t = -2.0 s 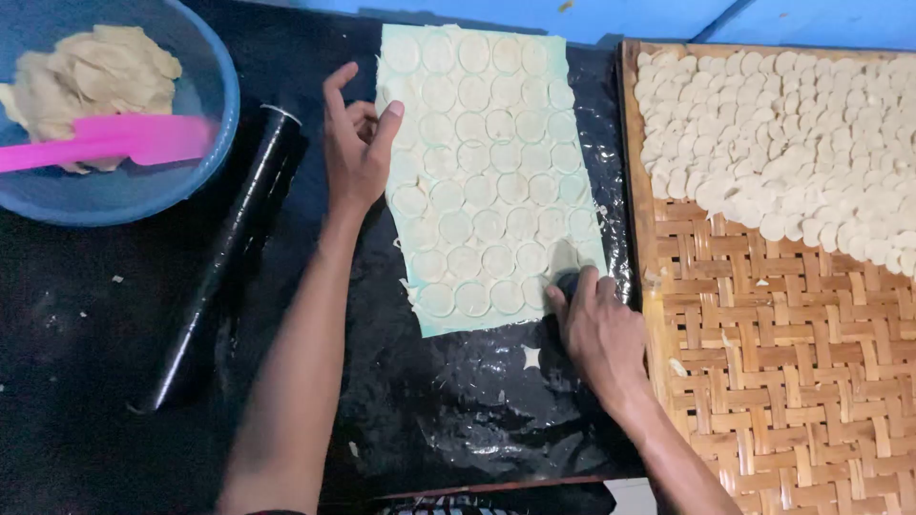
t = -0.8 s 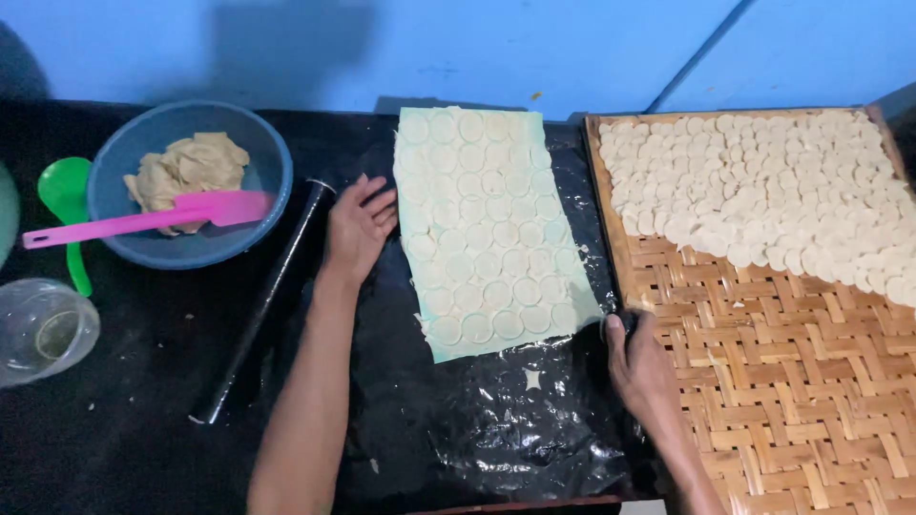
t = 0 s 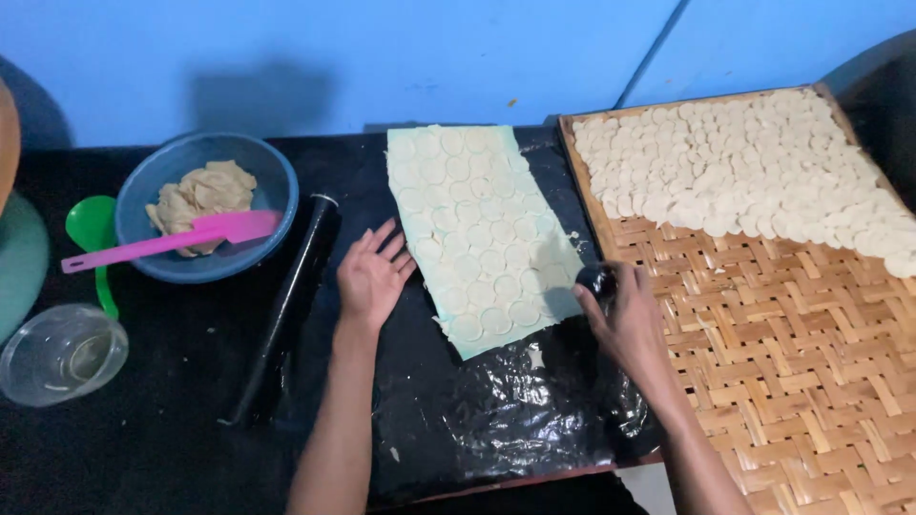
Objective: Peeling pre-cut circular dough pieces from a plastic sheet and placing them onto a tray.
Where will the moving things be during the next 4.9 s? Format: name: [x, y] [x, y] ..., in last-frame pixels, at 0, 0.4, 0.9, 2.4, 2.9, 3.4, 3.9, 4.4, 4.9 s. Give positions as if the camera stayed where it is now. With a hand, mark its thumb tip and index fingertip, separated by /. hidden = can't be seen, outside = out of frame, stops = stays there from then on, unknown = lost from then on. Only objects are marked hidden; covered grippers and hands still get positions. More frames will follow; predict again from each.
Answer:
small dark round cutter: [597, 282] [559, 187] stops
small wad of dough trimmings: hidden hidden hidden hidden [463, 327] [490, 322] [490, 333] [512, 320] [564, 304]
left hand: [366, 232]/[401, 217] [364, 243]/[391, 220] [357, 239]/[378, 218] stops
right hand: [577, 288]/[608, 263] [541, 208]/[559, 177] [439, 327]/[408, 311] [457, 349]/[453, 339] [469, 344]/[464, 327] [496, 324]/[493, 316] [495, 340]/[486, 326] [510, 334]/[512, 318] [569, 307]/[572, 293]

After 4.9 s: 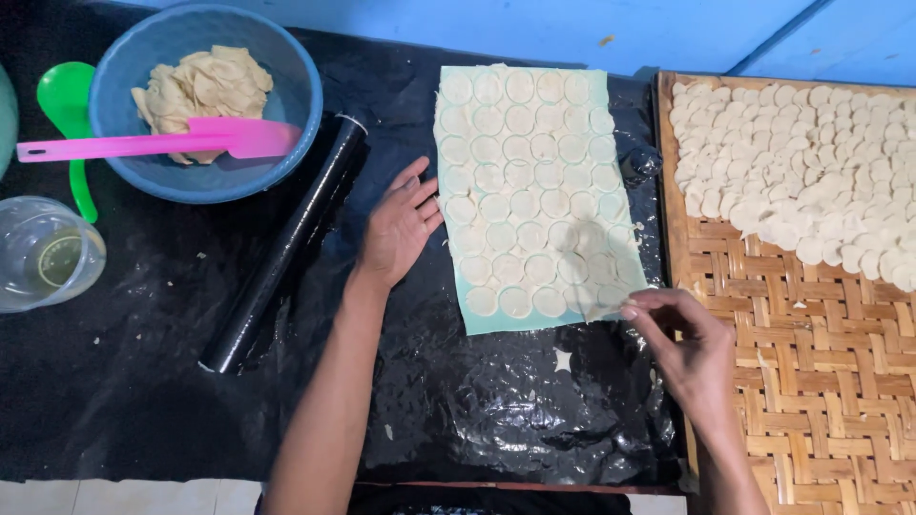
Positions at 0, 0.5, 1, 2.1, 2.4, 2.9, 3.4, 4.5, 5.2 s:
small wad of dough trimmings: [624, 308] [639, 309] [654, 310] [631, 332] [625, 338] hidden hidden hidden [288, 147]
left hand: [407, 181]/[428, 159] [412, 181]/[433, 160] [411, 180]/[432, 158] [414, 182]/[435, 160] [414, 182]/[437, 160] [413, 183]/[434, 161] [415, 183]/[435, 160] [443, 187]/[447, 164] [450, 187]/[470, 173]
right hand: [630, 313]/[636, 297] [586, 333]/[588, 309] [661, 320]/[668, 305] [627, 324]/[629, 315] [643, 347]/[644, 331] [603, 297]/[599, 272] [606, 294]/[609, 284] [274, 161]/[254, 132] [279, 150]/[300, 158]

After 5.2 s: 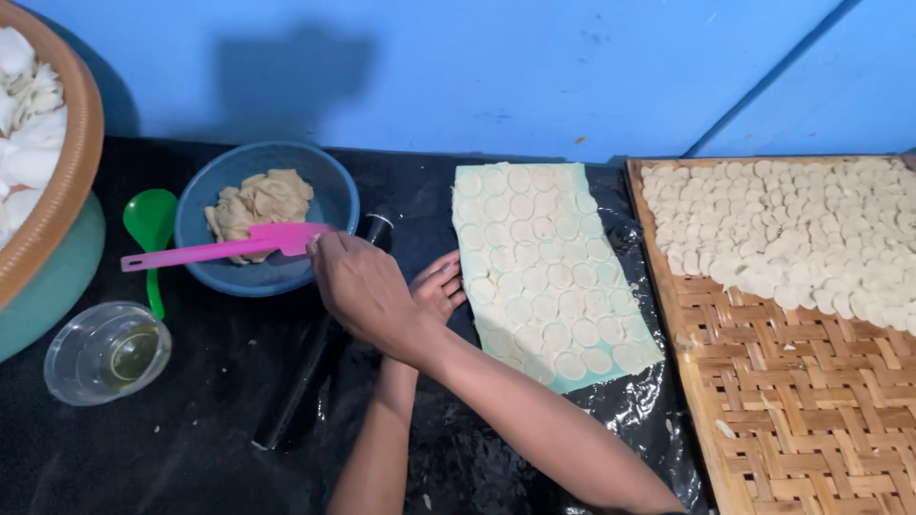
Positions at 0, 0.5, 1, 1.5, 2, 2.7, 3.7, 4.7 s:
pink spatula: [233, 248] [233, 248] [215, 246] [367, 197] [415, 285] [587, 293] [581, 342] [571, 338]
left hand: [449, 265]/[465, 251] [451, 265]/[466, 252] [460, 266]/[474, 250] [448, 273]/[459, 251] [447, 280]/[464, 259] [467, 285]/[466, 255] stops
right hand: [310, 250]/[326, 254] [268, 257]/[284, 259] [216, 256]/[187, 229] [388, 185]/[385, 181] [486, 268]/[458, 268] [618, 329]/[602, 324] [599, 361]/[603, 353] [577, 351]/[585, 347]

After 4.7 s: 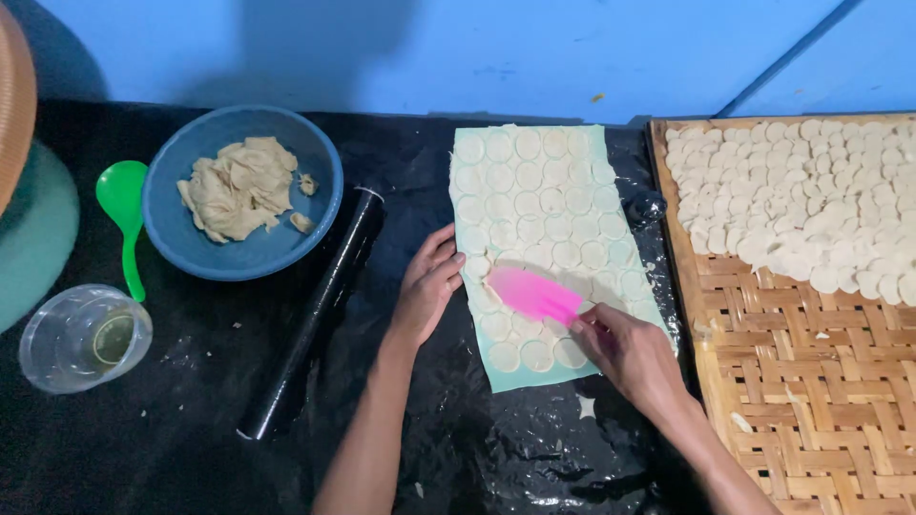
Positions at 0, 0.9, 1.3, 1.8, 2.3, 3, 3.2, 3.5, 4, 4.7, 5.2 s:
pink spatula: [570, 313] [537, 292] [468, 277] [468, 278] [554, 252] [575, 240] [555, 236] [545, 246] [543, 247] [568, 239] [538, 248]
round dough piece: hidden [474, 293] [485, 258] [490, 262] [507, 273] [523, 266] [520, 283] [517, 282] [512, 284] [539, 275] [519, 277]
left hand: [460, 257]/[463, 225] [440, 243]/[461, 222] [417, 243]/[456, 229] [418, 239]/[458, 224] [429, 234]/[463, 224] [491, 278]/[487, 272] [490, 288]/[500, 257] [496, 292]/[497, 279] [499, 297]/[496, 281] [493, 297]/[493, 286] [505, 297]/[499, 285]
right hand: [574, 328]/[584, 323] [527, 318]/[552, 329] [467, 299]/[486, 279] [476, 301]/[489, 281] [526, 277]/[527, 278] [543, 263]/[545, 264] [535, 271]/[537, 271] [526, 275]/[527, 272] [524, 275]/[525, 273] [546, 271]/[553, 260] [519, 277]/[523, 264]

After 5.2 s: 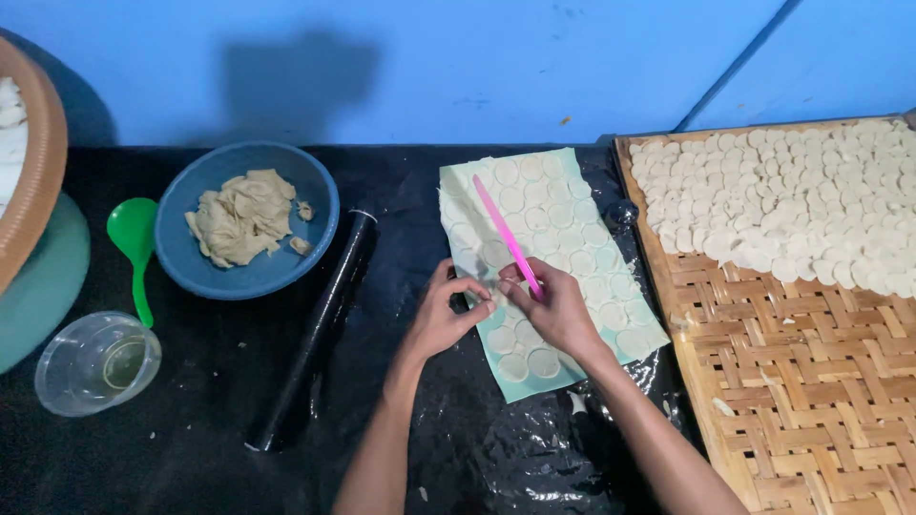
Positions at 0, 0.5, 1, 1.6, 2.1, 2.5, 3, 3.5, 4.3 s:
pink spatula: [518, 259] [587, 245] [699, 263] [690, 231] [702, 236] [684, 242] [641, 255] [596, 270] [602, 272]
round dough piece: [502, 288] [568, 278] [677, 288] [675, 276] [674, 267] [668, 264] [661, 261] [652, 257] [652, 257]
small flat dough scrap: [490, 302] [489, 304] [486, 315] [486, 311] [488, 308] [482, 295] [470, 295] [462, 291] [461, 294]
left hand: [491, 309]/[485, 297] [491, 302]/[486, 295] [486, 307]/[490, 303] [492, 303]/[474, 265] [492, 298]/[485, 299] [480, 286]/[479, 285] [469, 289]/[457, 293] [463, 295]/[459, 280] [456, 289]/[452, 285]
right hand: [503, 287]/[505, 275] [571, 276]/[571, 268] [685, 289]/[684, 286] [670, 256]/[689, 249] [691, 259]/[690, 251] [682, 263]/[690, 255] [636, 271]/[646, 262] [591, 291]/[605, 291] [596, 291]/[607, 286]

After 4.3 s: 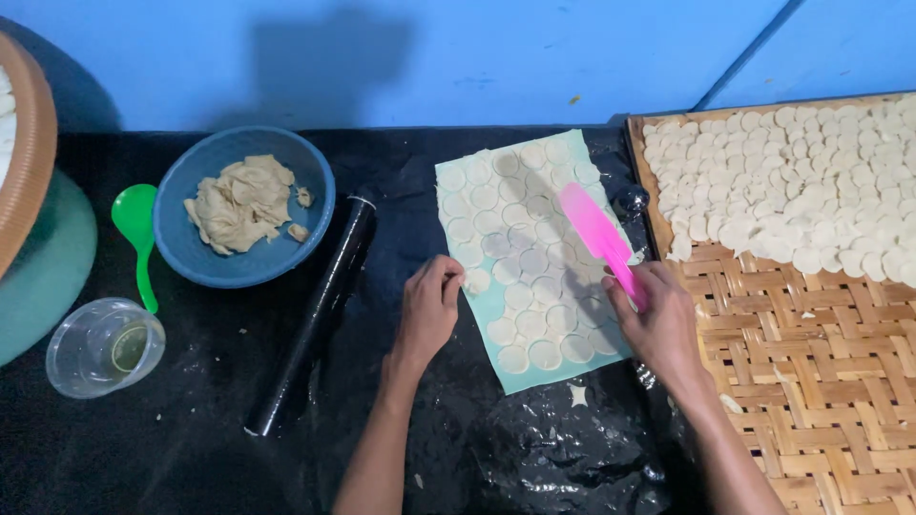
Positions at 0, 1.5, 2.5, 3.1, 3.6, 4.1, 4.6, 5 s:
pink spatula: [615, 262] [630, 287] [565, 301] [542, 301] [544, 312] [562, 331] [570, 329] [576, 327]
small flat dough scrap: [467, 280] [257, 258] stops
round dough piece: [478, 280] [478, 280] [478, 280] [472, 277] [477, 275] [489, 306] [492, 307] [499, 299]
left hand: [460, 276]/[456, 272] [458, 301]/[450, 285] [472, 309]/[473, 279] [473, 312]/[463, 277] [479, 311]/[476, 277] [463, 303]/[476, 278] [474, 305]/[478, 277] [475, 301]/[482, 277]
right hand: [609, 283]/[620, 277] [628, 308]/[641, 295] [569, 315]/[577, 309] [545, 311]/[555, 308] [556, 319]/[551, 335] [575, 337]/[581, 358] [581, 335]/[589, 345] [586, 336]/[593, 353]

